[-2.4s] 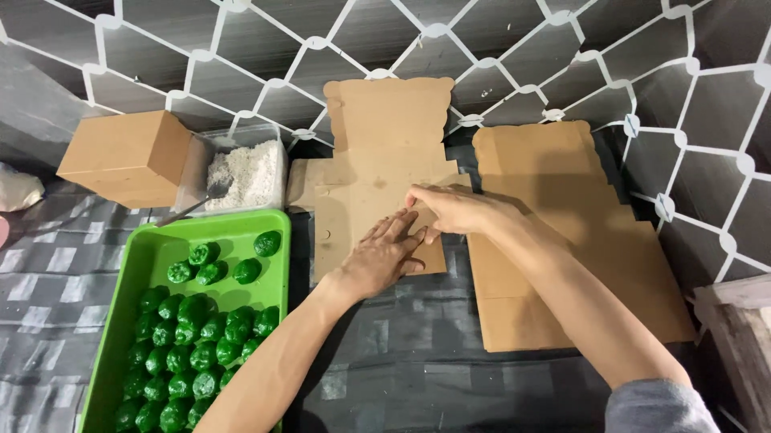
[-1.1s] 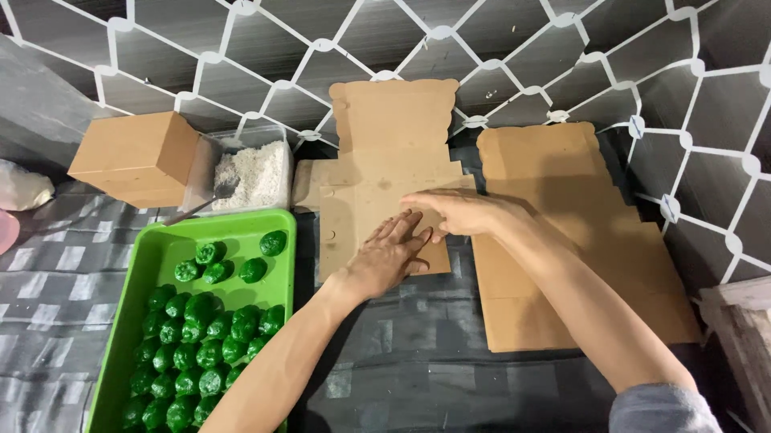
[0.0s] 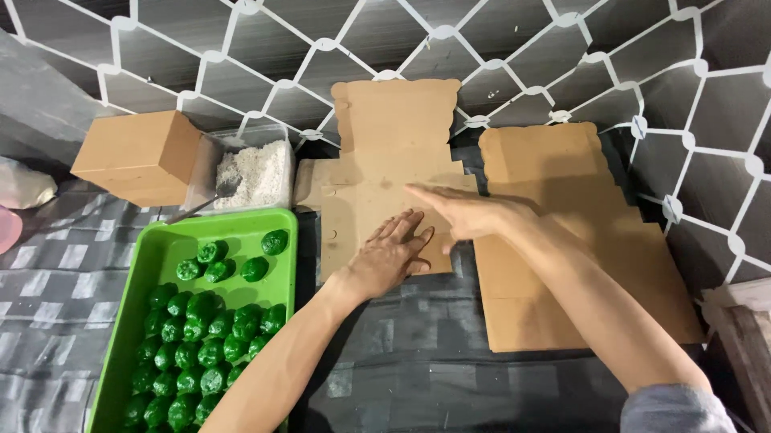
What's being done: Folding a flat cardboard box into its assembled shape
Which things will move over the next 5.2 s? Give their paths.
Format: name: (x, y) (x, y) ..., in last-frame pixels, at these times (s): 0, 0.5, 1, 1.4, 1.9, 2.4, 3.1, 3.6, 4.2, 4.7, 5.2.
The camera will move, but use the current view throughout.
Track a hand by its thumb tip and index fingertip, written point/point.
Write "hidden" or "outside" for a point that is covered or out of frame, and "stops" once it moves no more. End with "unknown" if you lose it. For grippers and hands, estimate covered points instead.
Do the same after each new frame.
right hand: (445, 258)/(402, 184) (443, 287)/(401, 202) (448, 277)/(400, 197) (443, 250)/(406, 192) (449, 259)/(400, 201) (446, 271)/(400, 199) (442, 271)/(400, 194) (463, 254)/(428, 227) (421, 302)/(442, 263) (420, 298)/(441, 258) (415, 299)/(438, 259)

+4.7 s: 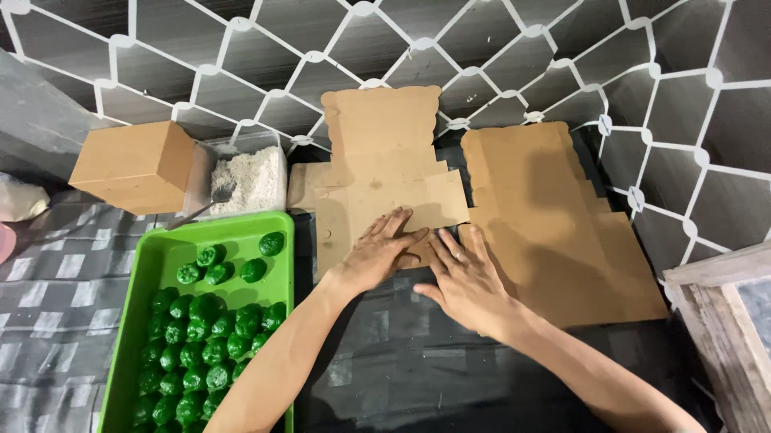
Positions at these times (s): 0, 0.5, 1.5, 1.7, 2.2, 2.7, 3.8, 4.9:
right hand: (412, 288)/(430, 251) (407, 289)/(428, 252) (407, 286)/(427, 246) (411, 322)/(433, 266) (408, 319)/(433, 268) (409, 310)/(431, 262) (412, 290)/(426, 244) (407, 306)/(430, 263)

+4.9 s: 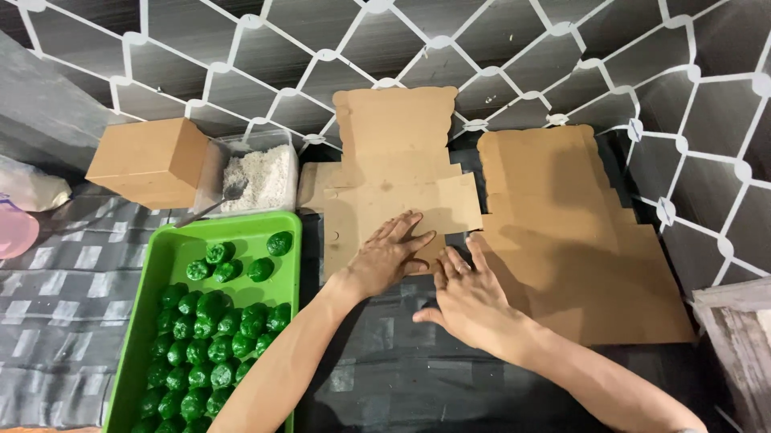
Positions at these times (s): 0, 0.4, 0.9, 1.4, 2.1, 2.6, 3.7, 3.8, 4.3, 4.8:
right hand: (412, 315)/(439, 270) (412, 316)/(437, 269) (409, 307)/(436, 261) (409, 312)/(439, 274) (411, 305)/(437, 259) (409, 315)/(439, 270) (410, 304)/(435, 257) (418, 293)/(436, 247) (411, 305)/(440, 259) (409, 312)/(437, 261)

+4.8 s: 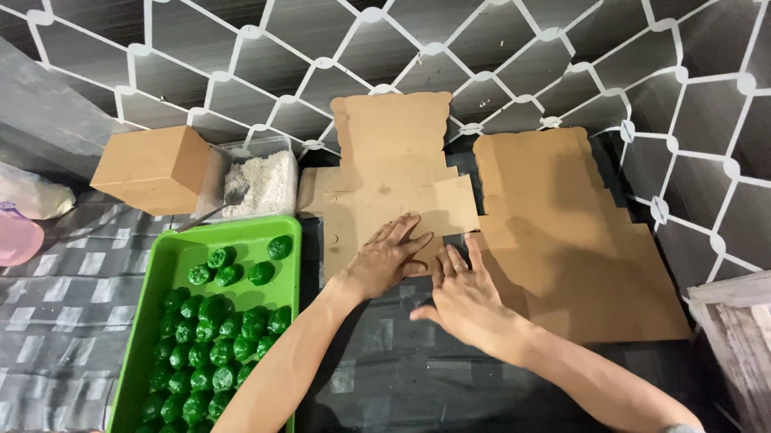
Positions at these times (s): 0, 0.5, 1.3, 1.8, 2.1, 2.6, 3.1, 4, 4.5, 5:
right hand: (407, 314)/(435, 263) (409, 321)/(433, 268) (414, 301)/(437, 258) (414, 306)/(438, 264) (420, 292)/(437, 250) (412, 303)/(437, 261) (411, 318)/(436, 273) (414, 300)/(435, 258) (413, 299)/(430, 255) (419, 289)/(431, 249)

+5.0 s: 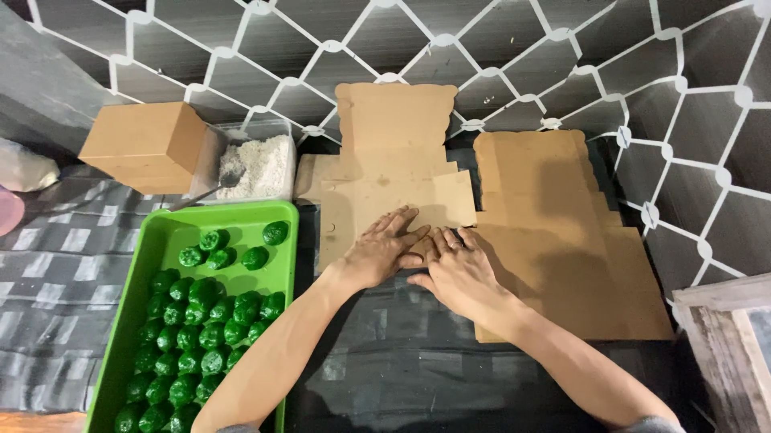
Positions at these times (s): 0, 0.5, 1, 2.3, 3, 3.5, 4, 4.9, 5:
left hand: (423, 263)/(428, 233) (365, 238)/(352, 233) (348, 272)/(328, 232) (365, 270)/(381, 255) (363, 266)/(375, 259) (352, 266)/(368, 264) (353, 276)/(366, 268) (364, 276)/(366, 255) (371, 287)/(369, 256)
right hand: (414, 279)/(428, 241) (419, 268)/(430, 249) (421, 268)/(429, 248) outside (568, 378)/(563, 373) (570, 371)/(562, 362) (584, 411)/(566, 392) (387, 265)/(368, 239) (388, 264)/(368, 241)

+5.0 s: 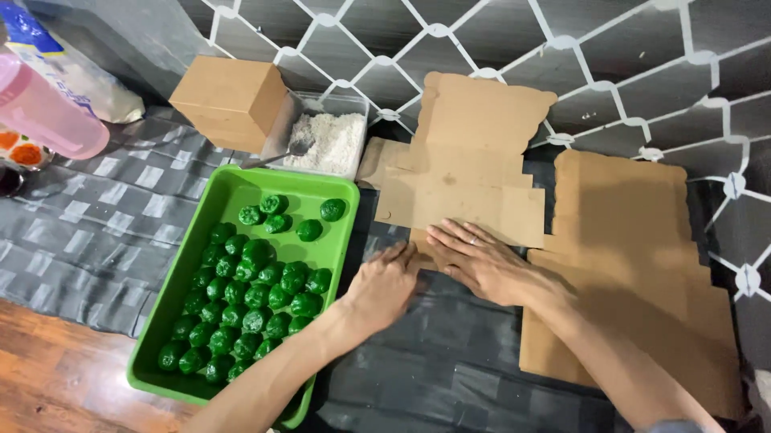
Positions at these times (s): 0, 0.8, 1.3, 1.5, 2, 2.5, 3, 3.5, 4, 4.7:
left hand: (420, 287)/(425, 256) (446, 302)/(418, 237) (446, 306)/(421, 248) (444, 297)/(422, 234) (445, 295)/(423, 232) (443, 300)/(419, 238) (449, 307)/(421, 248) (445, 298)/(421, 239) (445, 306)/(422, 244) (446, 314)/(422, 255)

